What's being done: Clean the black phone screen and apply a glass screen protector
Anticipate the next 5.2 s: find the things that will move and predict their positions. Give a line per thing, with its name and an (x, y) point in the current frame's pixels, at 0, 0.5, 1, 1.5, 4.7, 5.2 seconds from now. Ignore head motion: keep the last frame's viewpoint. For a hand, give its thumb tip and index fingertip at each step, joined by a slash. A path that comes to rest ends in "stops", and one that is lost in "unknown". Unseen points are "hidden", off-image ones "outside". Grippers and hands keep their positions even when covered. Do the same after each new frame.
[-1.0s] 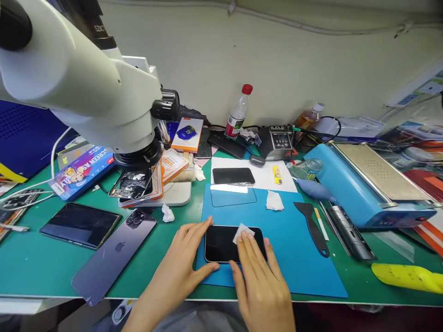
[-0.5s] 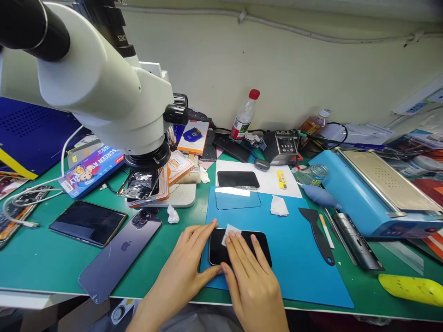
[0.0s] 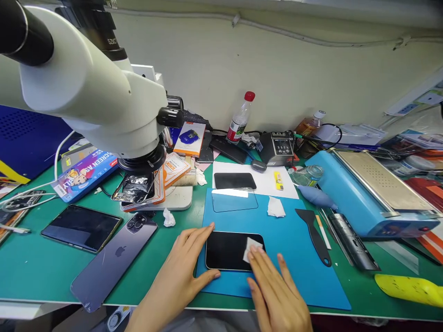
small white cleaning wipe: (252, 249) (262, 250) (220, 243) (224, 258) (319, 271) (319, 271)
right hand: (252, 278)/(249, 255) (260, 275)/(259, 251) (220, 275)/(220, 247) (227, 290)/(220, 268) unknown

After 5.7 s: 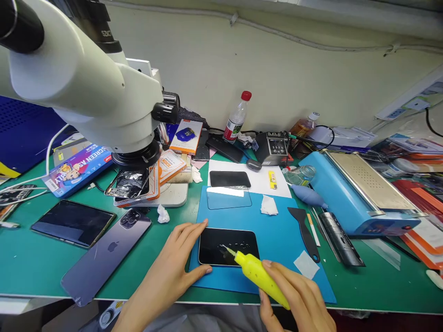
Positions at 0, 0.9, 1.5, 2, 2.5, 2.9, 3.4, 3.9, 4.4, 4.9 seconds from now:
small white cleaning wipe: (306, 265) (306, 265) (306, 265) (306, 265) (304, 263) (304, 261) (269, 249) (247, 243) (244, 242) (248, 250)
yellow squeeze bottle: (262, 278) (344, 278) (412, 288) (406, 283) stops
right hand: (263, 284)/(259, 262) (333, 285)/(342, 265) (378, 277)/(407, 284) (398, 323)/outside (319, 290)/(298, 266) (316, 284)/(300, 262) (278, 264)/(273, 258) (256, 254)/(247, 247) (238, 279)/(242, 242) (234, 307)/(240, 256)

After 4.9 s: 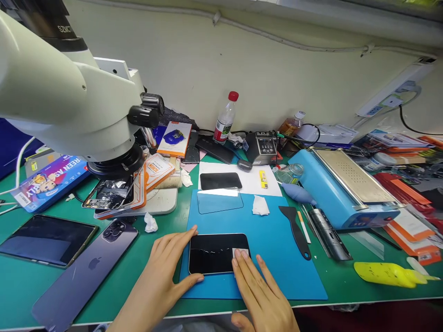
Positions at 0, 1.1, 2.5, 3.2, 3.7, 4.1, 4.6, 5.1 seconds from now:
small white cleaning wipe: (240, 254) (230, 238) (207, 239) (200, 244) (197, 240) (196, 258) (235, 251) (206, 257)
left hand: (194, 265)/(196, 227) (193, 265)/(197, 228) (193, 266)/(199, 228) (181, 275)/(192, 224) (183, 271)/(192, 226) (183, 266)/(194, 227) (190, 273)/(194, 228) (190, 271)/(196, 230)
right hand: (227, 315)/(232, 260) (218, 294)/(224, 247) (193, 289)/(196, 247) (180, 295)/(186, 252) (176, 296)/(186, 253) (169, 320)/(183, 267) (211, 292)/(221, 254) (186, 314)/(200, 265)

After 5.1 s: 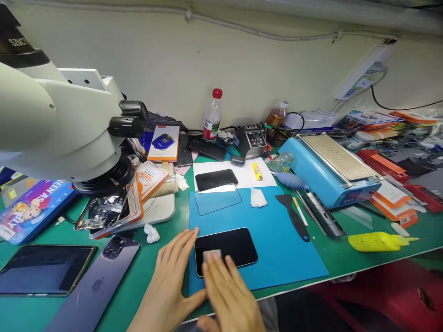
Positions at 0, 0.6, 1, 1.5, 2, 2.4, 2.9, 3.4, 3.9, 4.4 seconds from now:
small white cleaning wipe: (212, 256) (221, 243) (211, 241) (247, 233) (235, 234) (242, 233) (240, 241) (231, 248) (220, 231) (209, 251)
right hand: (200, 316)/(208, 266) (212, 281)/(212, 247) (197, 281)/(202, 246) (233, 259)/(236, 231) (228, 273)/(232, 240) (242, 270)/(238, 241) (234, 277)/(232, 244) (219, 290)/(222, 251) (214, 280)/(216, 246) (199, 304)/(202, 259)

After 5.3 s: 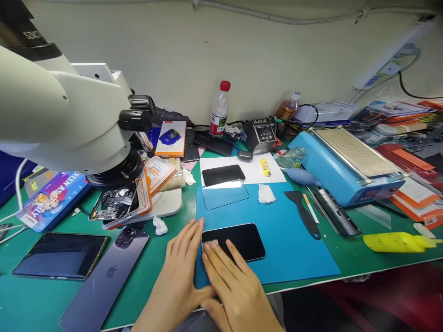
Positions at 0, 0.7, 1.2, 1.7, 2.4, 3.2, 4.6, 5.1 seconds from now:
small white cleaning wipe: (210, 245) (258, 238) (211, 231) (236, 228) (250, 225) (259, 247) (238, 229) (206, 238)
left hand: (203, 266)/(205, 223) (214, 272)/(204, 223) (202, 263)/(207, 226) (207, 268)/(202, 222) (212, 262)/(204, 223) (176, 244)/(184, 227) (187, 245)/(196, 233) (189, 243)/(196, 232)
right hand: (199, 297)/(200, 256) (240, 273)/(239, 242) (198, 281)/(210, 238) (216, 262)/(219, 231) (246, 261)/(246, 233) (242, 281)/(242, 249) (226, 266)/(226, 236) (199, 275)/(202, 241)

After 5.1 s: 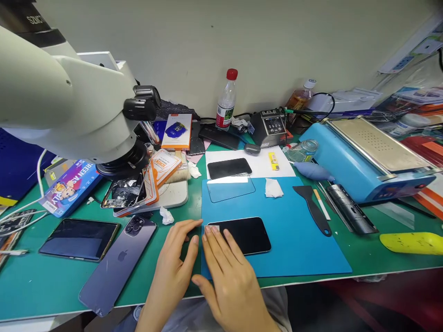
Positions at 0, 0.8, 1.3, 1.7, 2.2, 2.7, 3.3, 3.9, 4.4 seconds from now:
small white cleaning wipe: (213, 230) (257, 232) (266, 241) (262, 234) (225, 246) (225, 244) (227, 229) (215, 234) (216, 233)
left hand: (195, 234)/(203, 223) (189, 233)/(195, 238) (192, 233)/(197, 237) (192, 234)/(197, 237) (184, 235)/(188, 247) (187, 234)/(191, 244) (189, 234)/(196, 243) stops
right hand: (205, 265)/(208, 232) (251, 267)/(249, 239) (260, 266)/(257, 239) (259, 267)/(256, 239) (215, 290)/(222, 252) (222, 280)/(219, 251) (224, 257)/(221, 231) (215, 265)/(205, 238) (217, 273)/(208, 246)

